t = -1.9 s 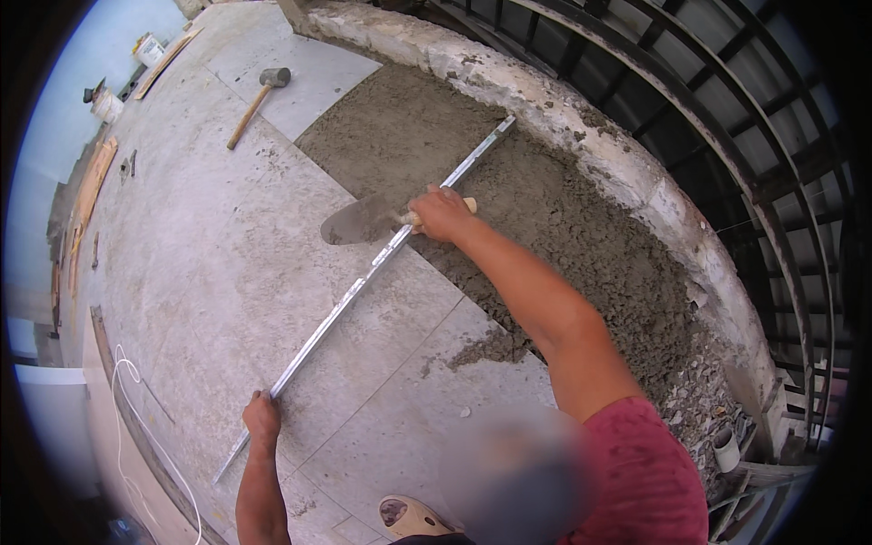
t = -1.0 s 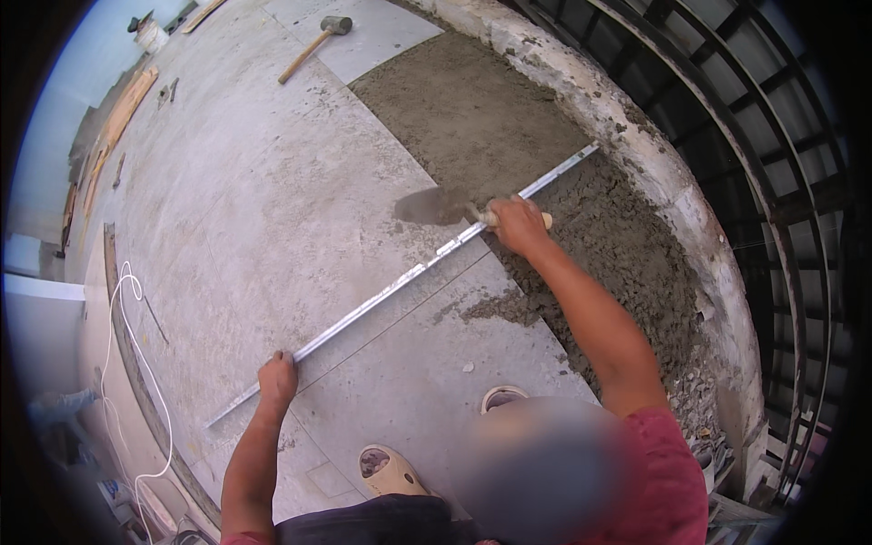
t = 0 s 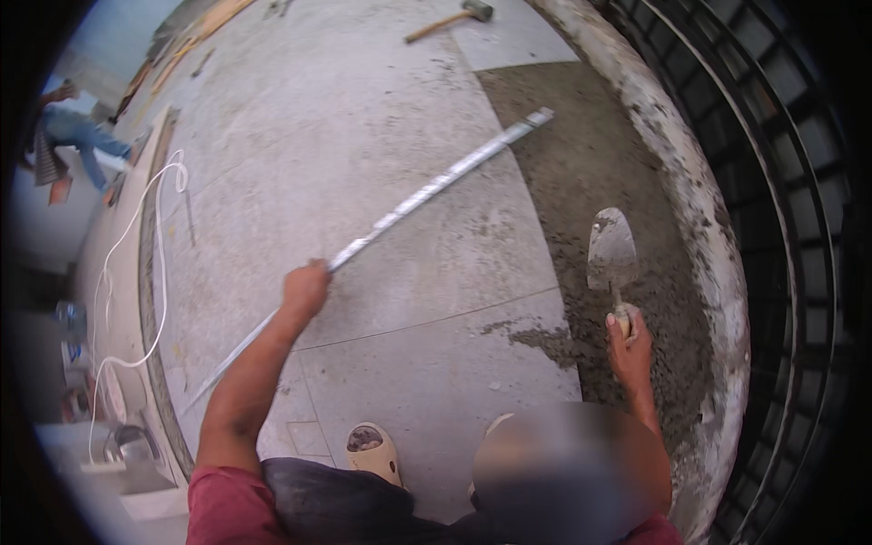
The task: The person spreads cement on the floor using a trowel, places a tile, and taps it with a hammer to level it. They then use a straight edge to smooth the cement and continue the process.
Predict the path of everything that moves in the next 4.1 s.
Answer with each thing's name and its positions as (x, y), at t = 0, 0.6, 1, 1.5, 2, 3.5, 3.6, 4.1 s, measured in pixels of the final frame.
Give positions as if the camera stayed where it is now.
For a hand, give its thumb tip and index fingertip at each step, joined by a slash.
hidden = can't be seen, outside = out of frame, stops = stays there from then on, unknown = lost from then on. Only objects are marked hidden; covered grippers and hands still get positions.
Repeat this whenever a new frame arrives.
wooden-handled trowel: (614, 270) (595, 375) (675, 436) (645, 348) (553, 106) (525, 79) (519, 76) (542, 58)
long aluminum straight edge: (365, 241) (288, 241) (309, 195) stops
left hand: (326, 277)/(319, 276) (258, 329)/(242, 320) (155, 316)/(185, 291) (330, 356)/(284, 210) (312, 283)/(271, 189) (335, 192)/(300, 131) (338, 189)/(299, 131) (338, 135)/(315, 115)
right hand: (610, 320)/(616, 316) (599, 397)/(583, 400) (656, 460)/(663, 463) (643, 370)/(635, 374) (549, 121)/(553, 122) (534, 81)/(544, 87) (535, 77)/(545, 81) (566, 62)/(561, 60)

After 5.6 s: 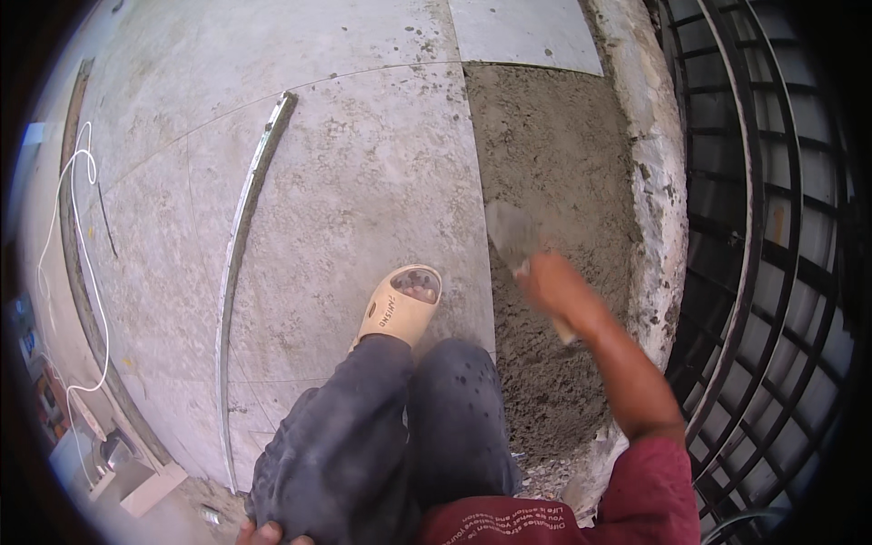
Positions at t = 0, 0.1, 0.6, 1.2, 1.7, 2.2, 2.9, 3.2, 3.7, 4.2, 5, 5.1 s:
wooden-handled trowel: (519, 252) (521, 264) (479, 107) (498, 179) (519, 333) (573, 383) (610, 402) (601, 391) (440, 420) hidden hidden hidden
left hand: outside outside outside outside outside outside outside outside (312, 497)/(284, 458) (160, 309)/(194, 316) unknown
right hand: (521, 269)/(529, 266) (524, 290)/(532, 285) (481, 121)/(471, 120) (506, 208)/(509, 208) (533, 351)/(534, 351) (564, 408)/(569, 404) (584, 416)/(589, 408) (584, 408)/(587, 406) (445, 433)/(451, 414) (557, 44)/(536, 78) unknown

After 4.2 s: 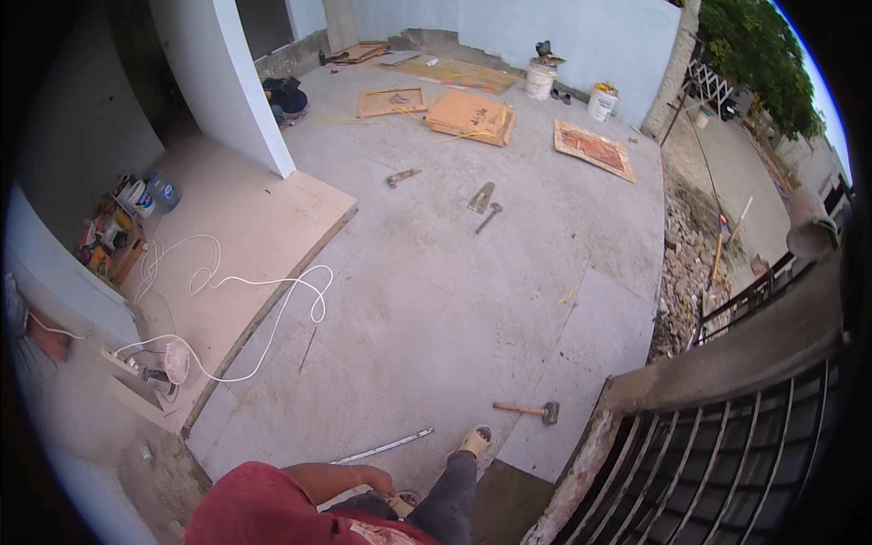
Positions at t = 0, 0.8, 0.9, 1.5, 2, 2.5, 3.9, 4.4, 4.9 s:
wooden-handled trowel: hidden hidden hidden (513, 149) (480, 155) (427, 89) (313, 90) (315, 108) (323, 131)
left hand: (394, 498)/(383, 493) (395, 320)/(384, 330) (397, 284)/(388, 291) (404, 222)/(402, 228) (377, 141)/(376, 149) (365, 130)/(366, 132) (352, 96)/(357, 101) (418, 94)/(425, 99) (408, 117)/(417, 129)
right hand: (471, 509)/(469, 508) (556, 340)/(553, 347) (551, 324)/(550, 332) (511, 153)/(517, 156) (487, 158)/(491, 164) (431, 94)/(433, 94) (322, 85)/(322, 87) (324, 102)/(322, 102) (326, 124)/(323, 124)

